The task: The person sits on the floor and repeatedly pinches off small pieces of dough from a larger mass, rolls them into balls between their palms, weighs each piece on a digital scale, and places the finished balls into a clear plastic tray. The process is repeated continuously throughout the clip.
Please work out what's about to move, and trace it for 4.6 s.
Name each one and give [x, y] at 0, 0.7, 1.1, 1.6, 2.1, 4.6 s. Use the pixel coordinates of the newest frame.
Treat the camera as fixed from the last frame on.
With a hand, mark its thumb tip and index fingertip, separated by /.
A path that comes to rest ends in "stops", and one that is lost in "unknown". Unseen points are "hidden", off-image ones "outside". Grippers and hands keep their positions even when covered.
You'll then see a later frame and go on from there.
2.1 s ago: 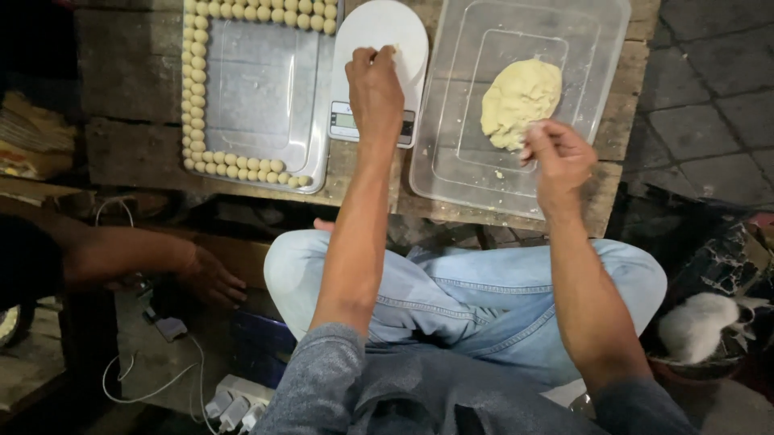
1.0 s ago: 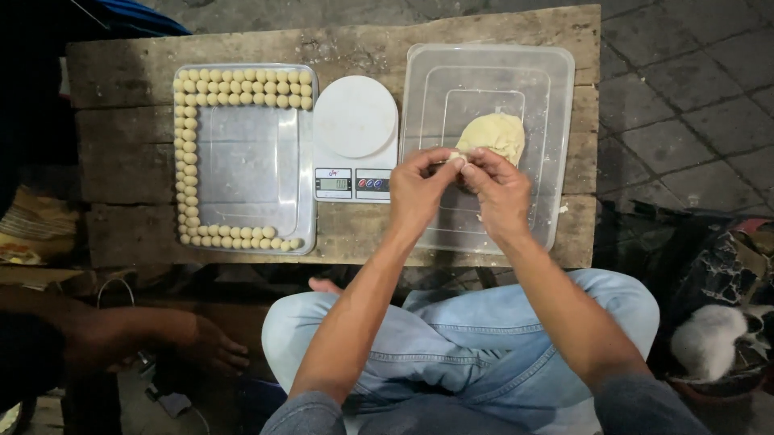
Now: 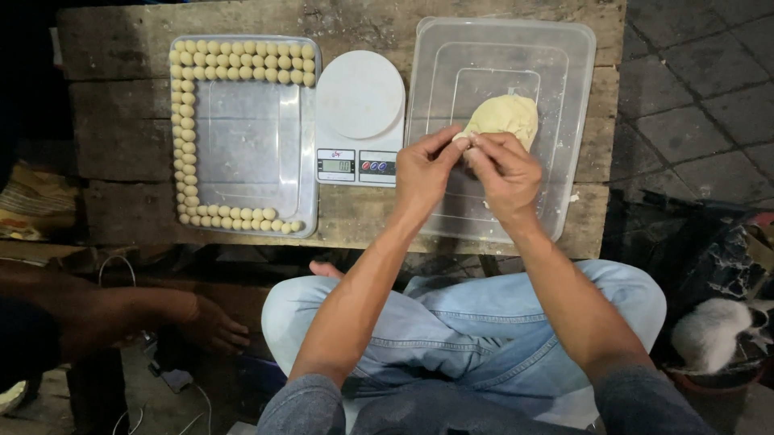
small dough ball: [463, 140] [483, 142] [476, 139] [478, 150] [473, 144] [485, 231]
left hand: [468, 141]/[460, 125] [483, 140]/[484, 148] [476, 143]/[469, 127] [467, 144]/[469, 144] [477, 139]/[471, 131] [494, 199]/[518, 177]
right hand: [470, 148]/[474, 135] [480, 148]/[488, 138] [479, 150]/[486, 138] [480, 157]/[489, 134] [472, 154]/[484, 137] [487, 207]/[498, 151]

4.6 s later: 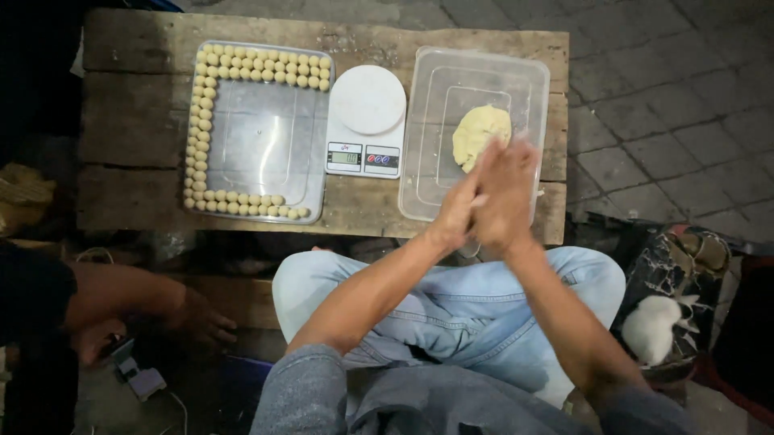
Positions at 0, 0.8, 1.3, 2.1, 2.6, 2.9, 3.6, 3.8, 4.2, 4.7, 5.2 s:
small dough ball: [486, 193] [329, 154] [274, 194] [287, 201] stops
small dough ball: hidden hidden hidden hidden hidden hidden hidden hidden hidden [484, 173] [472, 196]
left hand: [488, 178]/[504, 166] [344, 160]/[337, 139] [286, 198]/[284, 184] [284, 209]/[292, 197] [286, 206]/[292, 196] [294, 207]/[294, 200] [422, 222]/[419, 196] [444, 225]/[443, 204] [441, 210]/[437, 212] [438, 211]/[434, 213] [442, 217]/[441, 210]
right hand: [488, 172]/[498, 125] [513, 245]/[517, 221] [504, 240]/[511, 221] [501, 236]/[507, 221] [502, 236]/[507, 223] [503, 235]/[507, 222] [505, 212]/[515, 209] [493, 178]/[510, 172] [477, 167]/[492, 163] [480, 175]/[489, 174] [471, 206]/[476, 198]

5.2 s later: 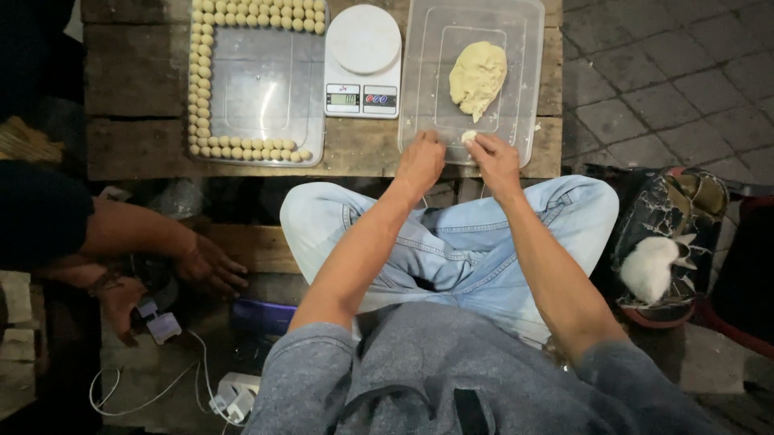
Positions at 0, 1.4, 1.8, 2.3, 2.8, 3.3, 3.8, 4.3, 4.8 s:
small dough ball: [469, 138] [470, 129] [473, 137] [461, 103] [367, 44] [371, 49] stops
tiny dough scrap: hidden hidden [483, 141] [497, 134] [487, 134] [486, 136] [485, 131] [492, 133] [498, 131]
left hand: [440, 158]/[439, 151] [466, 122]/[466, 113] [476, 140]/[478, 131] [460, 104]/[461, 93] [371, 49]/[368, 41] [484, 137]/[491, 126] [485, 129]/[484, 123] [468, 88]/[462, 86] [486, 135]/[498, 129]
right hand: [468, 147]/[473, 141] [472, 145]/[481, 129] [473, 143]/[478, 136] [498, 135]/[499, 132] [489, 137]/[490, 131] [491, 139]/[494, 137] [491, 137]/[496, 134] [495, 134]/[495, 133] [506, 131]/[500, 132]

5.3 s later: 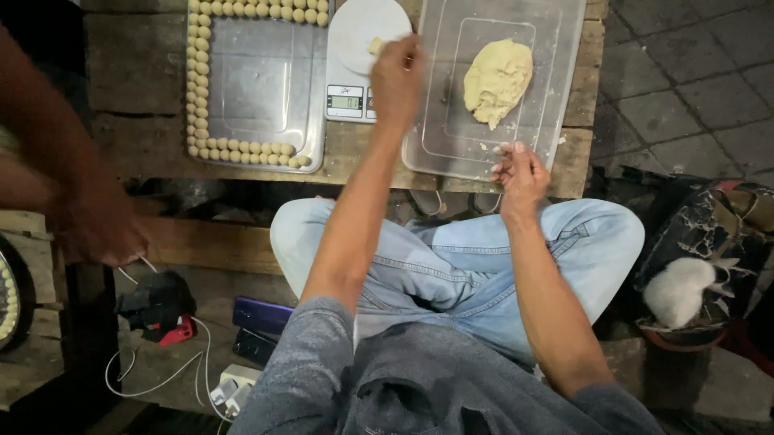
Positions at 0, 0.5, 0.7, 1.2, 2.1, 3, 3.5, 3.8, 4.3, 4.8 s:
small dough ball: [376, 46] [369, 47] [433, 82] [498, 175] [495, 149] [491, 156] [513, 167] [458, 166] [453, 154] [446, 162]
left hand: [421, 56]/[423, 42] [381, 51]/[377, 44] [435, 90]/[432, 86] [495, 180]/[497, 169] [497, 144]/[493, 148] [494, 139]/[492, 149] [522, 160]/[523, 161] [488, 150]/[508, 161] [443, 116]/[485, 117] [397, 112]/[482, 92]
right hand: [518, 145]/[505, 146] [512, 145]/[501, 147] [502, 150]/[498, 144] [507, 177]/[514, 172] [493, 149]/[500, 139] [494, 157]/[503, 146] [532, 136]/[532, 105] [444, 164]/[458, 102] [448, 125]/[459, 61] [397, 172]/[392, 119]

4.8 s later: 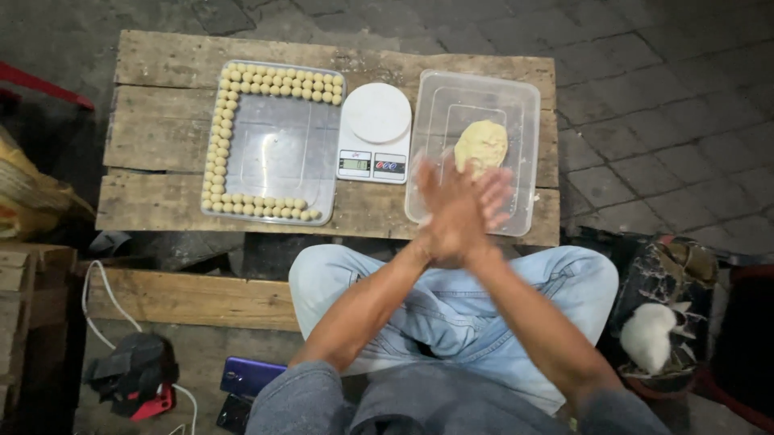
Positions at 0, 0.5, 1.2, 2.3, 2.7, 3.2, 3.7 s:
small dough ball: [460, 205] [464, 213] [297, 197] [309, 207] stops
left hand: [416, 166]/[481, 153] [467, 191]/[472, 199] [311, 199]/[308, 184] [308, 212]/[310, 204] [309, 212]/[309, 201] [275, 330]/[244, 337] [278, 360]/[239, 388]
right hand: [417, 215]/[415, 170] [483, 173]/[505, 133] [457, 248]/[458, 231] stops

